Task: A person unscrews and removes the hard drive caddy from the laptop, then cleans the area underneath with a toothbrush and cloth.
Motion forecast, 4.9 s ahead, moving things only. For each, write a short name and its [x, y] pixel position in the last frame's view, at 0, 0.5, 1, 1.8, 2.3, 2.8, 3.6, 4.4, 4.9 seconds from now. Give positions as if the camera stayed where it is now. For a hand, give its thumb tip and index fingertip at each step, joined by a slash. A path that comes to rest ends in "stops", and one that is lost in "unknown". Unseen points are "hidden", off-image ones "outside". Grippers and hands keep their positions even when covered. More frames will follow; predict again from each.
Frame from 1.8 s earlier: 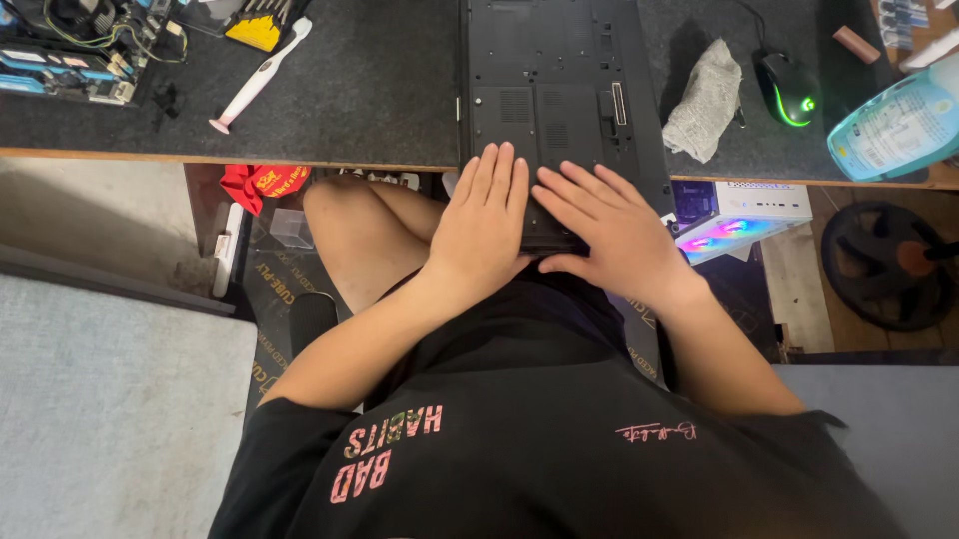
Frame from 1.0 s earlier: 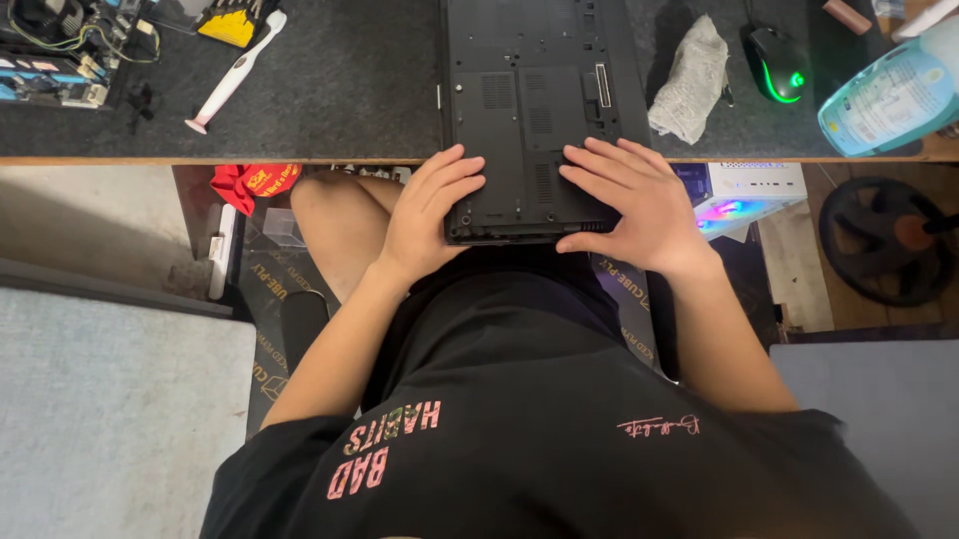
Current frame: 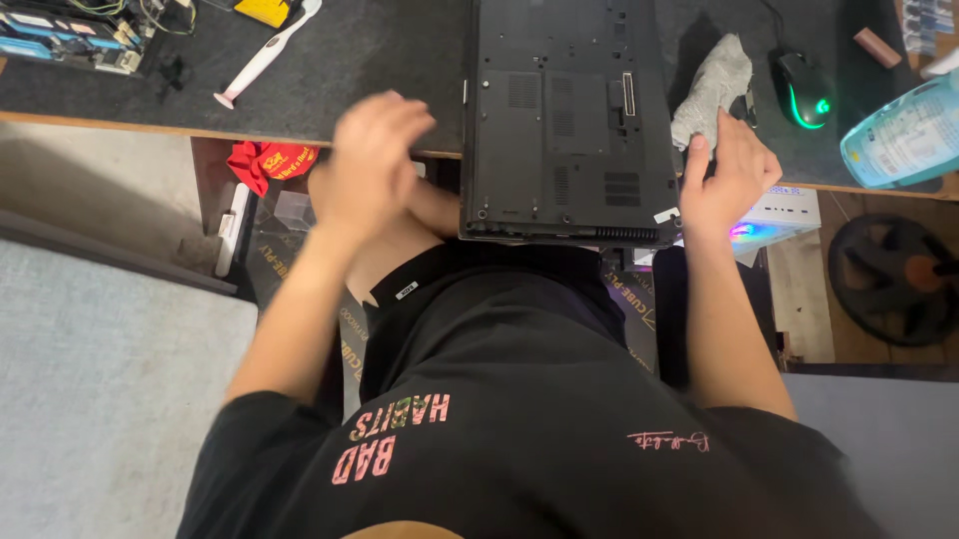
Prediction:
thin silver precision screwdriver: hidden hidden hidden hidden [446, 1] [567, 44] [521, 74] [520, 74] hidden
left hand: [394, 158]/[428, 120] outside outside/[261, 7] outside/[268, 6] [393, 43]/[396, 46] [532, 172]/[524, 122] [520, 254]/[511, 181] stops
right hand: [704, 138]/[718, 112] [712, 141]/[718, 114] [712, 140]/[717, 114] [712, 142]/[718, 115] [685, 93]/[719, 42] outside/[576, 35] [531, 22]/[529, 59] [523, 35]/[522, 67] [461, 77]/[517, 75]

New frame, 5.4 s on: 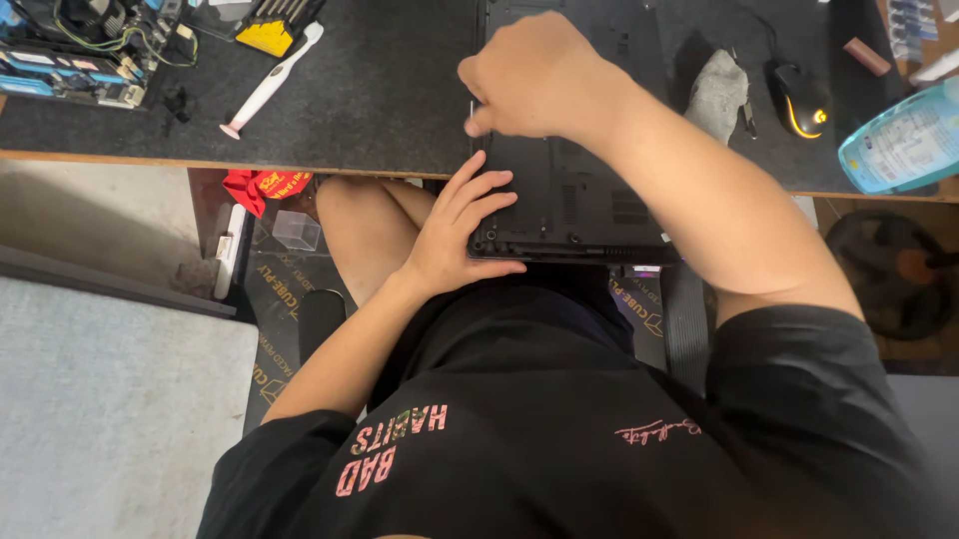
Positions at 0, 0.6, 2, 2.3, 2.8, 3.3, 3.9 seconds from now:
thin silver precision screwdriver: hidden hidden [567, 110] [566, 107] [565, 109] [551, 122] [544, 128]
right hand: [471, 123]/[498, 101] [464, 112]/[512, 101] [560, 115]/[576, 110] [560, 114]/[577, 111] [560, 116]/[574, 114] [552, 120]/[569, 119] [531, 113]/[577, 107]

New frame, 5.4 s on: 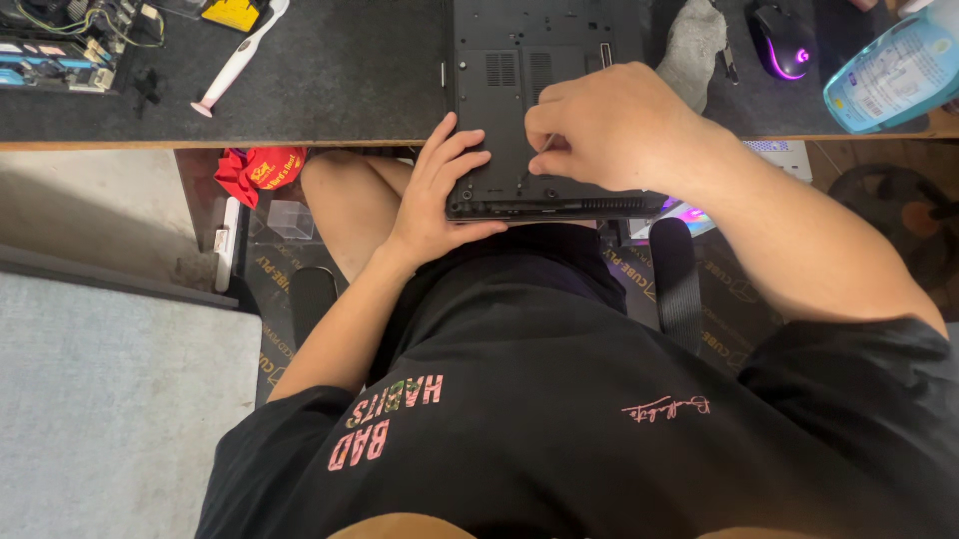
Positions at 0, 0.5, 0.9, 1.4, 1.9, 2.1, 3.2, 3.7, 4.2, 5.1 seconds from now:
thin silver precision screwdriver: [530, 166] [528, 170] hidden hidden hidden hidden hidden hidden hidden [545, 136]
right hand: [532, 164]/[561, 157] [530, 165]/[556, 161] [523, 175]/[549, 166] [504, 170]/[554, 159] [522, 182]/[539, 153] [523, 179]/[548, 169] [520, 181]/[556, 176] [519, 187]/[549, 175] [540, 143]/[533, 164] [557, 134]/[555, 124]

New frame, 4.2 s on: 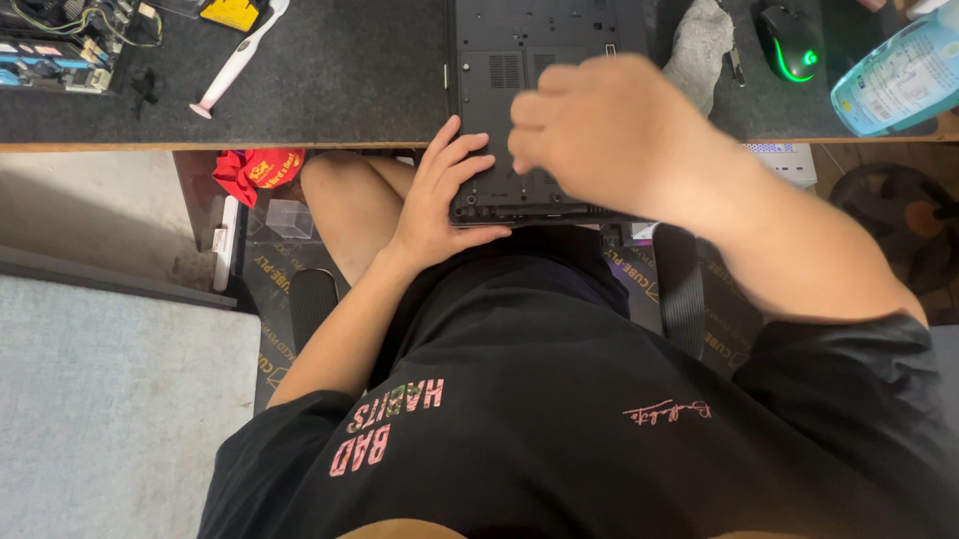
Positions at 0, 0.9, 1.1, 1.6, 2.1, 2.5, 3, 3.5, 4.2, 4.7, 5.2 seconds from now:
black laptop: [547, 82] [546, 83] [549, 80] [557, 61] [563, 48] stops
thin silver precision screwdriver: hidden [552, 138] [565, 112] [570, 80] [579, 60] [587, 63] stops
left hand: [510, 229]/[490, 159] [515, 231]/[493, 157] [519, 227]/[496, 158] [525, 194]/[508, 128] [532, 177]/[503, 113] [521, 176]/[499, 117] stops
right hand: [548, 146]/[540, 166] [565, 136]/[562, 126] [581, 83]/[571, 107] [579, 49]/[572, 75] [599, 20]/[588, 50] [607, 18]/[594, 53] [597, 28]/[589, 57] stops

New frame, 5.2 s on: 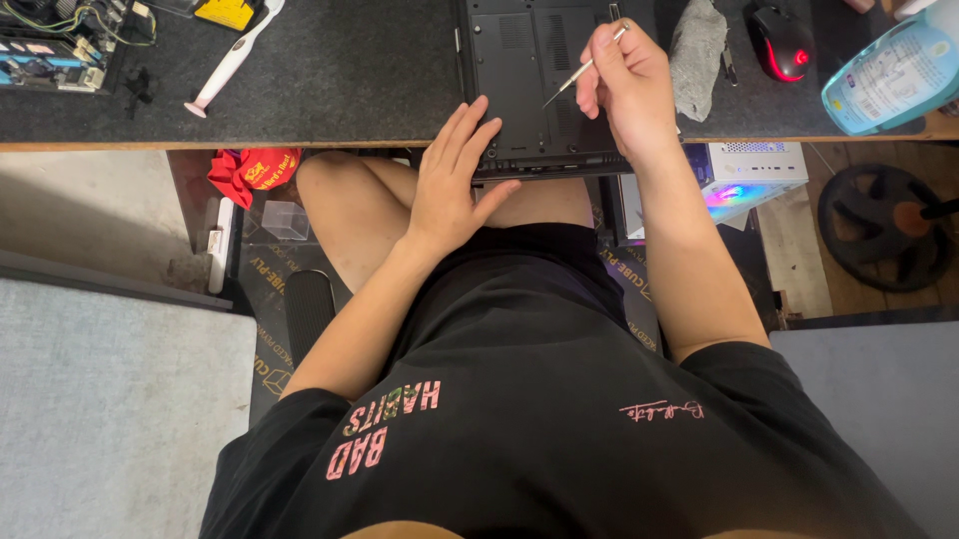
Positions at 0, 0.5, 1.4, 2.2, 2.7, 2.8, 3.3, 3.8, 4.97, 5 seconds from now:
thin silver precision screwdriver: [583, 67] [580, 68] [564, 99] [560, 114] [562, 118] [554, 126] hidden hidden [518, 122] [518, 122]
right hand: [599, 29]/[590, 58] [595, 31]/[587, 60] [561, 63]/[566, 91] [550, 95]/[560, 123] [533, 134]/[566, 134] [547, 125]/[583, 129] [543, 128]/[567, 123] [541, 124]/[581, 121] [504, 126]/[530, 127] [504, 127]/[530, 128]

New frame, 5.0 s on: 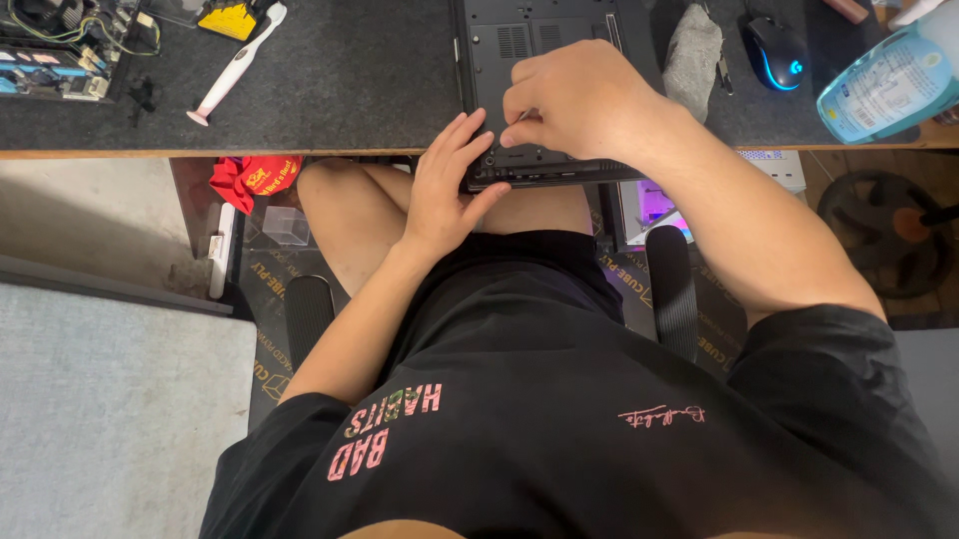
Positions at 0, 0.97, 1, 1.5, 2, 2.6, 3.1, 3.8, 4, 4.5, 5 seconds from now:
right hand: [503, 133]/[529, 134] [507, 136]/[525, 135] [507, 136]/[525, 135] [507, 129]/[527, 134] [508, 134]/[518, 133] [490, 125]/[495, 125] [493, 122]/[492, 120] [507, 113]/[536, 126] [482, 141]/[516, 126] [486, 146]/[494, 114] [503, 119]/[510, 132]

